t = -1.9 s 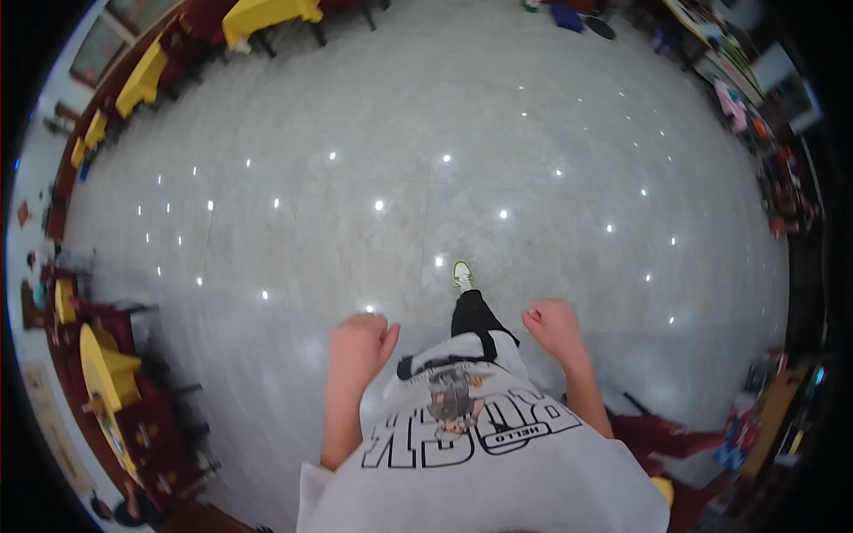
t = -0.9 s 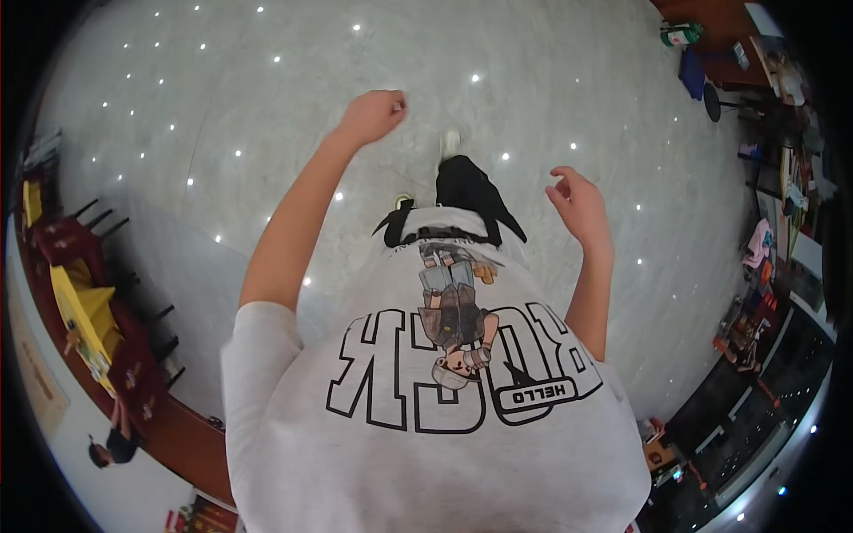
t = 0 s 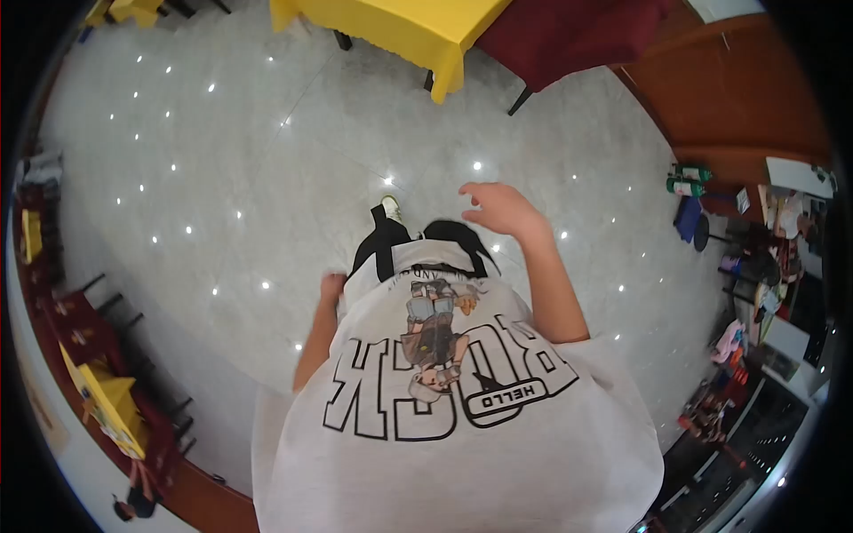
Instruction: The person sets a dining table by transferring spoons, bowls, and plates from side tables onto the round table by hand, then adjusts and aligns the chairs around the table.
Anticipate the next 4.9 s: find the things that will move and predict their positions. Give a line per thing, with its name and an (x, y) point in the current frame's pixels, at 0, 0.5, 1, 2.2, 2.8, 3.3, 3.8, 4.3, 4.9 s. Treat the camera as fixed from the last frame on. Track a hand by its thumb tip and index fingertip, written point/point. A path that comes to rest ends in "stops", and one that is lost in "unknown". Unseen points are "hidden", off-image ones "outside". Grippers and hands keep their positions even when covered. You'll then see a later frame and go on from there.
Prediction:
stack of white ceramic spoons: hidden outside outside outside outside outside (348, 50) (276, 294) (284, 454)
left hand: (342, 276)/(343, 280) (328, 31)/(330, 33) outside outside outside outside (393, 66)/(381, 74) (314, 303)/(307, 293) (287, 440)/(287, 438)
right hand: (472, 209)/(470, 191) (464, 68)/(463, 67) outside outside outside outside (366, 63)/(352, 64) (304, 284)/(294, 263) (291, 433)/(292, 422)

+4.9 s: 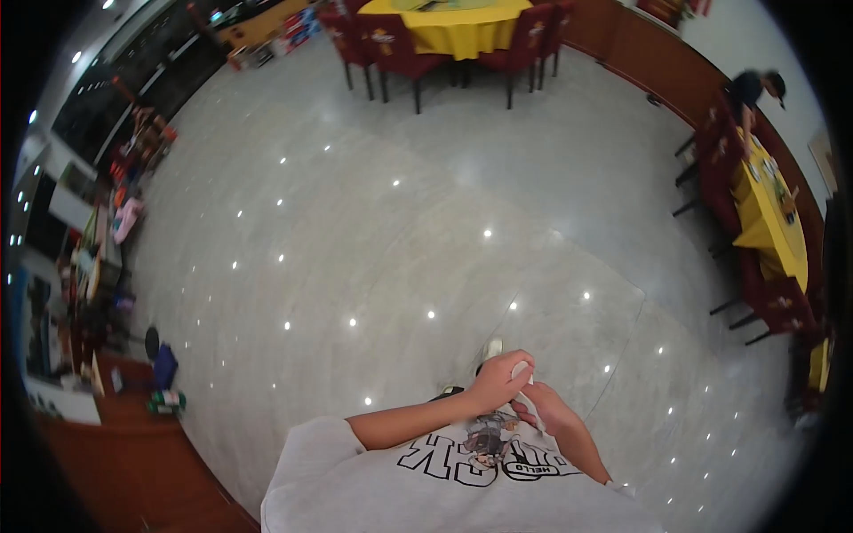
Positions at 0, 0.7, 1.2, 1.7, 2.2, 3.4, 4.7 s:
stack of white ceramic spoons: (525, 386) (497, 116) (515, 35) outside outside outside outside
left hand: (528, 369)/(530, 364) (482, 145)/(487, 143) (513, 57)/(516, 59) (505, 18)/(508, 20) (469, 9)/(472, 11) (469, 2)/(467, 4) (467, 4)/(468, 5)
right hand: (519, 380)/(511, 395) (485, 151)/(488, 168) (511, 64)/(511, 71) (506, 22)/(507, 27) (471, 9)/(474, 13) (474, 3)/(473, 6) (465, 4)/(468, 8)

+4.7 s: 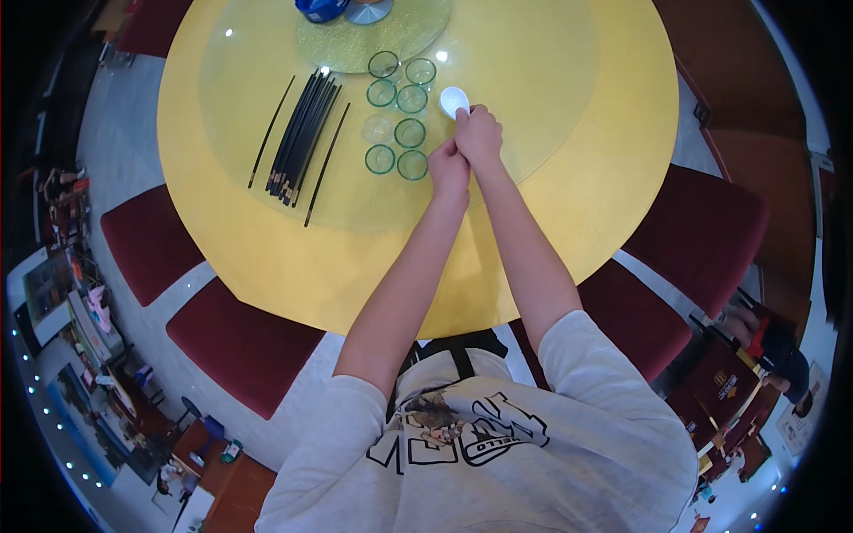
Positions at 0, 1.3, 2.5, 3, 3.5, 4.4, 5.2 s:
stack of white ceramic spoons: (457, 109) (458, 118) (374, 406) hidden hidden hidden hidden
left hand: (466, 139)/(471, 133) (462, 153)/(467, 146) (357, 436)/(348, 426) (400, 521)/(398, 521) outside outside outside
right hand: (457, 112)/(472, 114) (471, 124)/(476, 118) (350, 425)/(349, 417) (390, 513)/(383, 508) outside/(372, 531) outside outside

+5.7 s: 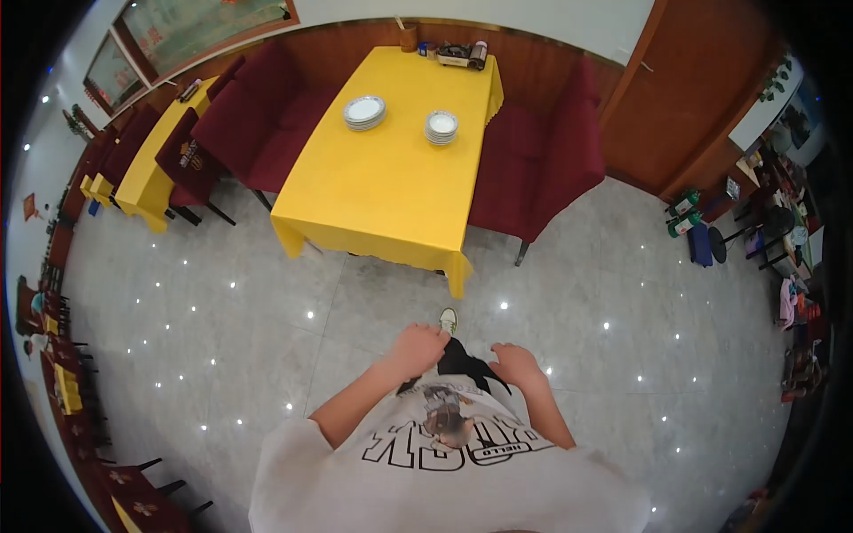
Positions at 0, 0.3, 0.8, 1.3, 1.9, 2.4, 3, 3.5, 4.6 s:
stack of small white patterned bowls: (441, 127) (441, 127) (441, 127) (445, 127) (445, 131) (425, 159) (451, 198) (471, 401) outside
left hand: (441, 353)/(439, 343) (437, 277)/(439, 266) (421, 172)/(415, 160) (437, 125)/(431, 126) (435, 130)/(436, 129) (412, 159)/(415, 157) (440, 186)/(452, 183) (481, 380)/(499, 378) outside
right hand: (491, 361)/(496, 349) (465, 260)/(466, 255) (462, 163)/(468, 163) (454, 122)/(462, 125) (452, 130)/(455, 132) (435, 158)/(439, 160) (458, 209)/(472, 201) (471, 414)/(492, 412) outside

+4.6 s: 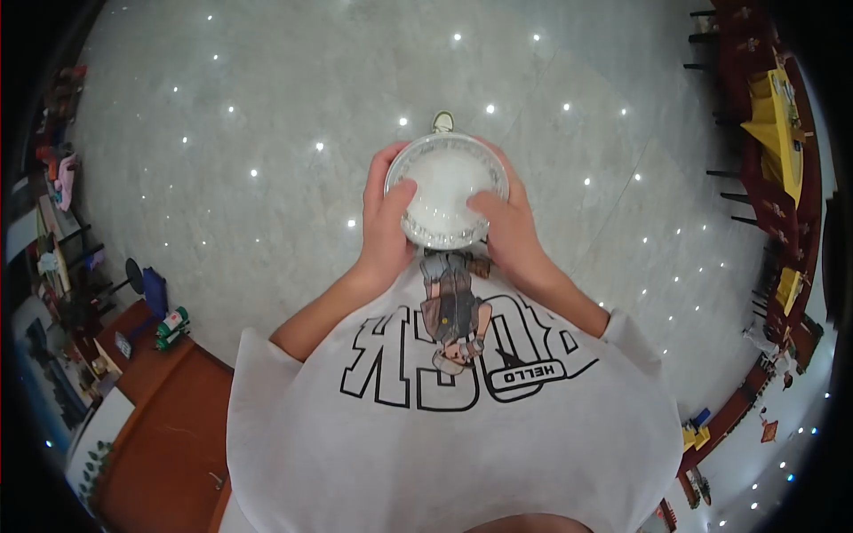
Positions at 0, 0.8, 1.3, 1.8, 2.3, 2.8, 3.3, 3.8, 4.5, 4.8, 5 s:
stack of small white patterned bowls: (446, 191) outside hidden hidden hidden hidden hidden hidden hidden hidden hidden
left hand: (406, 196)/(407, 160) outside unknown
right hand: (471, 211)/(463, 153) outside unknown

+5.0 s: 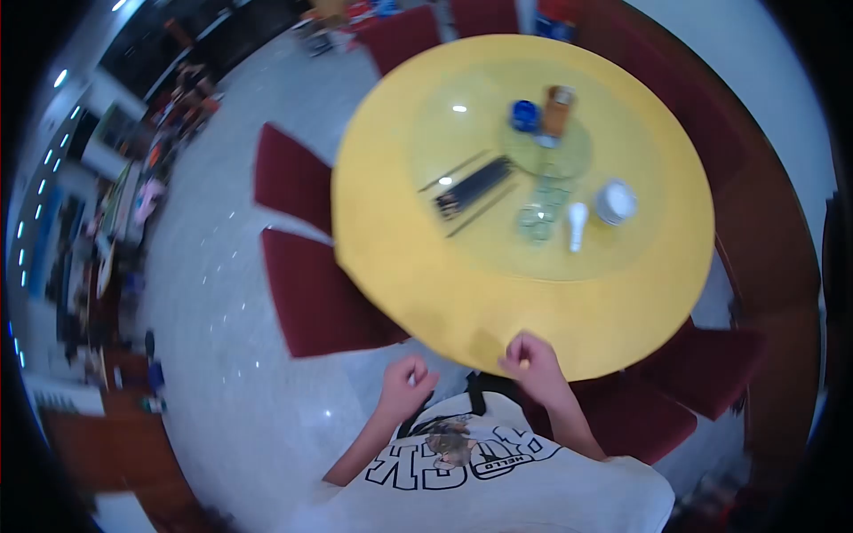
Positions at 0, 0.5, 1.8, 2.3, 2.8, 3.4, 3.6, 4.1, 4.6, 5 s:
left hand: (438, 371)/(420, 380) (291, 523)/outside outside outside outside outside outside outside outside outside
right hand: (507, 361)/(521, 359) (284, 488)/(281, 485) outside outside outside outside outside outside outside outside

